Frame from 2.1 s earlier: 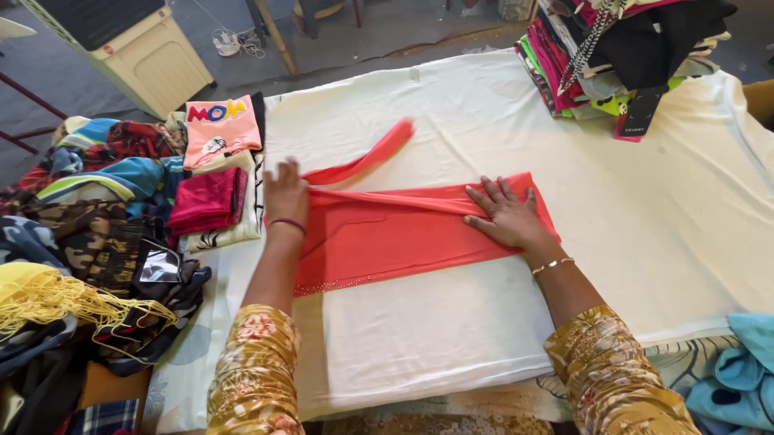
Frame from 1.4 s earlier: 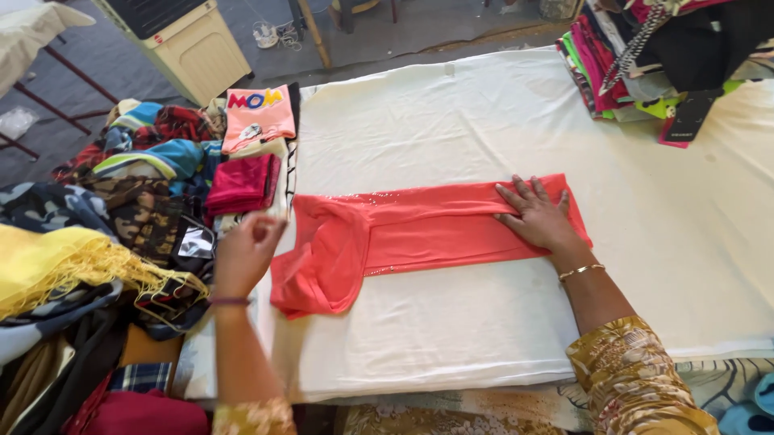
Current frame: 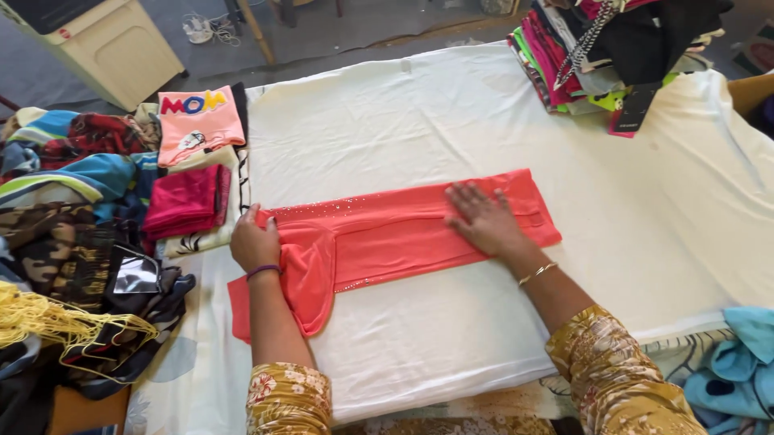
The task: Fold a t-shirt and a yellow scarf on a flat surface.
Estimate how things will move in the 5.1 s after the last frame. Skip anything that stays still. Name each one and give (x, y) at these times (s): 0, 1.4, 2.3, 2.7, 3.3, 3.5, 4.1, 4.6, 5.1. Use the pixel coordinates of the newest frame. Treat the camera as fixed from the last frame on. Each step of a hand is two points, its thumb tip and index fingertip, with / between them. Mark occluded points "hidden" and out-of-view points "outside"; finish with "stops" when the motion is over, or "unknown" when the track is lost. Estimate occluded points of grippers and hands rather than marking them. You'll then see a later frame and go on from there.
coral sequined t-shirt: (387, 239) (394, 244) (412, 228) (403, 230) (401, 232) (405, 233) (400, 236) (395, 234) (378, 237)
left hand: (272, 219)/(257, 204) (241, 256)/(237, 262) (261, 210)/(273, 209) (277, 223)/(277, 213) (345, 234)/(337, 219) (355, 252)/(334, 215) (378, 249)/(352, 207) (361, 222)/(355, 206) (367, 229)/(364, 212)
right hand: (451, 220)/(453, 187) (448, 215)/(449, 189) (474, 222)/(469, 202) (477, 202)/(470, 185) (489, 208)/(482, 178) (489, 208)/(487, 178) (480, 201)/(519, 168) (501, 186)/(501, 175) (447, 218)/(463, 180)

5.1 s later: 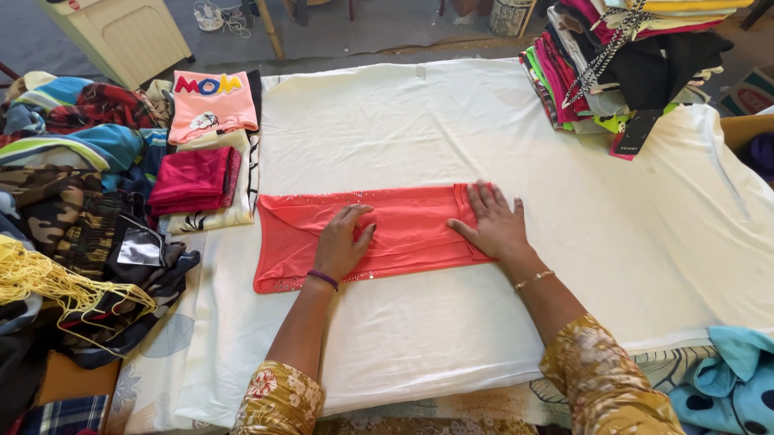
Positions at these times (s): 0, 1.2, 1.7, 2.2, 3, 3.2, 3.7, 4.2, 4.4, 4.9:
coral sequined t-shirt: (381, 236) (334, 235) (333, 235) (338, 235) (417, 244) (401, 234) (392, 231) stops
left hand: (373, 226)/(370, 209) (294, 216)/(300, 211) (283, 213)/(271, 196) (319, 209)/(312, 205) (396, 256)/(408, 232) (369, 224)/(371, 211) (374, 229)/(369, 198) (383, 224)/(365, 188) (381, 231)/(356, 199) (358, 235)/(341, 235)
right hand: (450, 222)/(469, 186) (447, 225)/(445, 205) (439, 233)/(437, 214) (381, 236)/(383, 212) (457, 211)/(437, 179) (423, 200)/(433, 159) (389, 229)/(391, 193) (401, 213)/(410, 182) (415, 207)/(422, 178) (418, 203)/(425, 187)

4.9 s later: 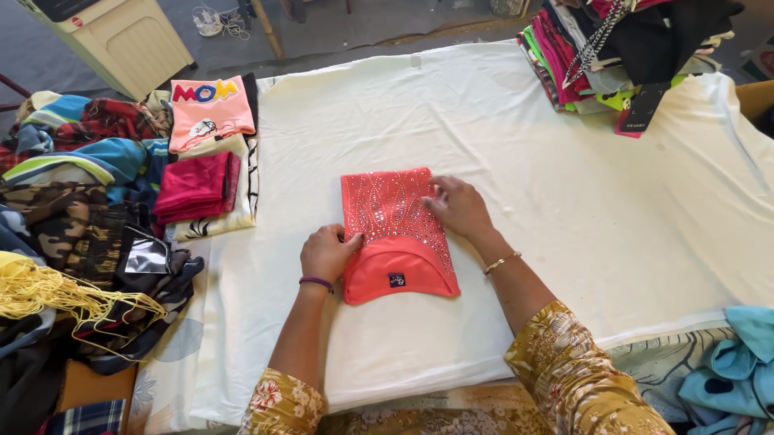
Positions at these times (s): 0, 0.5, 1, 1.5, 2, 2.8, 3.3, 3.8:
coral sequined t-shirt: (397, 234) (397, 215) (384, 212) (359, 212) (218, 136) (219, 130) (211, 113) (211, 113)
yellow fringed scarf: (42, 294) (42, 294) (42, 294) (42, 294) (42, 294) (42, 294) (42, 294) (1, 287)
left hand: (362, 234)/(345, 236) (339, 207)/(365, 210) (385, 223)/(384, 205) (340, 215)/(348, 207) (199, 123)/(208, 121) (200, 134)/(203, 141) (129, 157)/(91, 133) outside
right hand: (421, 200)/(427, 182) (385, 267)/(370, 202) (396, 211)/(382, 196) (411, 187)/(401, 174) (399, 228)/(393, 209) stops

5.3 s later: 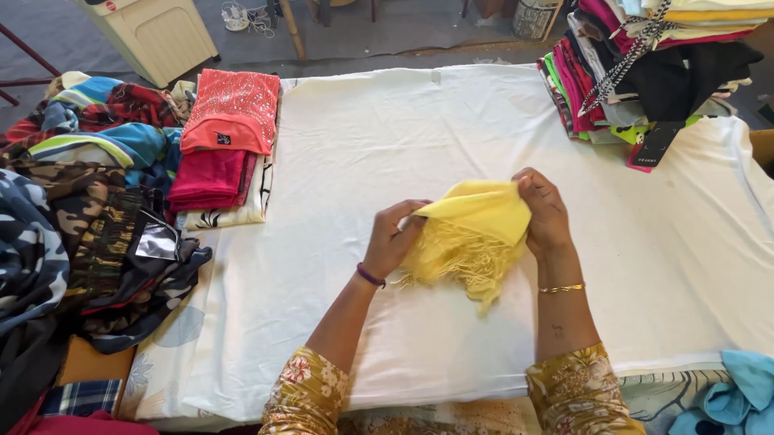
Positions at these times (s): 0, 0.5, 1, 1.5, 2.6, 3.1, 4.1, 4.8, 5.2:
yellow fringed scarf: (472, 230) (418, 226) (414, 219) (413, 212) (412, 218) (410, 215) (424, 231) (410, 216) (406, 208)
left hand: (427, 219)/(436, 209) (325, 186)/(331, 183) (317, 194)/(276, 164) (414, 261)/(413, 228) (328, 211)/(319, 205) (337, 228)/(331, 215) (364, 209)/(355, 194) (300, 181)/(272, 168) (428, 243)/(423, 209)
right hand: (525, 179)/(518, 195) (502, 215)/(499, 209) (511, 179)/(522, 166) (456, 234)/(458, 226) (495, 241)/(499, 226) (495, 205)/(481, 188) (499, 234)/(485, 223) (462, 234)/(460, 211) (441, 232)/(434, 221)

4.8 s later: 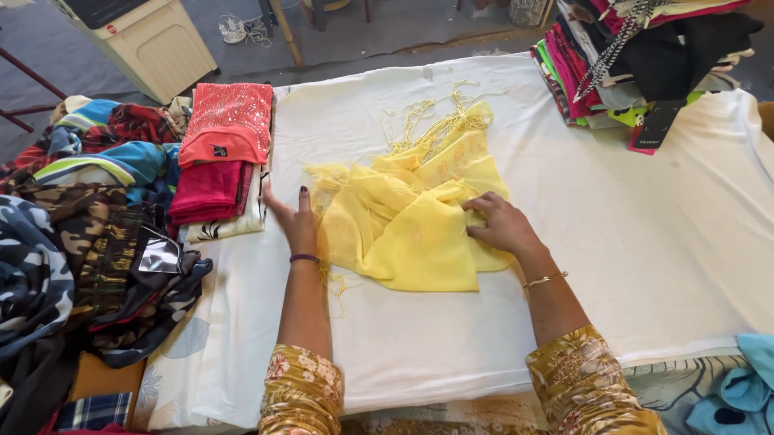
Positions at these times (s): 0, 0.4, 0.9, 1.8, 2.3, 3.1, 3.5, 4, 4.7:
yellow fringed scarf: (414, 217) (408, 210) (374, 202) (470, 204) (418, 239) (410, 282) (446, 160) (429, 236) (425, 242)
left hand: (303, 188)/(275, 178) (433, 244)/(426, 210) (265, 185)/(263, 181) (400, 235)/(404, 227) (146, 255)/(145, 242) (342, 254)/(349, 241) (239, 191)/(215, 183) (173, 229)/(175, 221) (415, 213)/(406, 207)
right hand: (468, 233)/(465, 209) (447, 231)/(439, 221) (483, 195)/(484, 187) (693, 180)/(694, 176) (733, 208)/(720, 206) (517, 284)/(497, 273) (606, 154)/(635, 139) (744, 213)/(743, 199) (422, 222)/(421, 223)

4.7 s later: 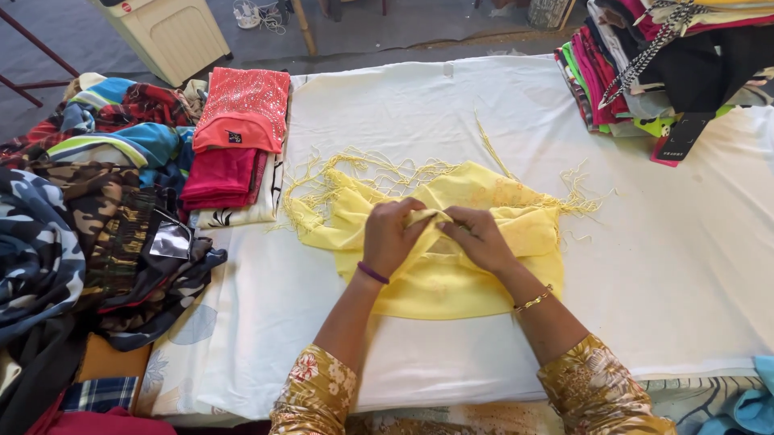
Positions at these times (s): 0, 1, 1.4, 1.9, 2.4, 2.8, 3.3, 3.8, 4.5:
yellow fringed scarf: (441, 248) (449, 235) (476, 230) (502, 235) (504, 237) (473, 234) (465, 242) (415, 237) (438, 228)
left hand: (433, 217)/(424, 211) (334, 193)/(338, 182) (332, 187)/(326, 187) (388, 224)/(382, 217) (372, 212)/(377, 209) (329, 182)/(333, 180) (354, 190)/(362, 193) (197, 193)/(209, 186) (412, 225)/(419, 200)
right hand: (439, 227)/(437, 228) (532, 180)/(525, 186) (582, 169)/(577, 173) (638, 168)/(624, 178) (643, 170)/(630, 182) (524, 190)/(524, 181) (461, 218)/(463, 206) (412, 257)/(412, 239) (461, 229)/(453, 212)

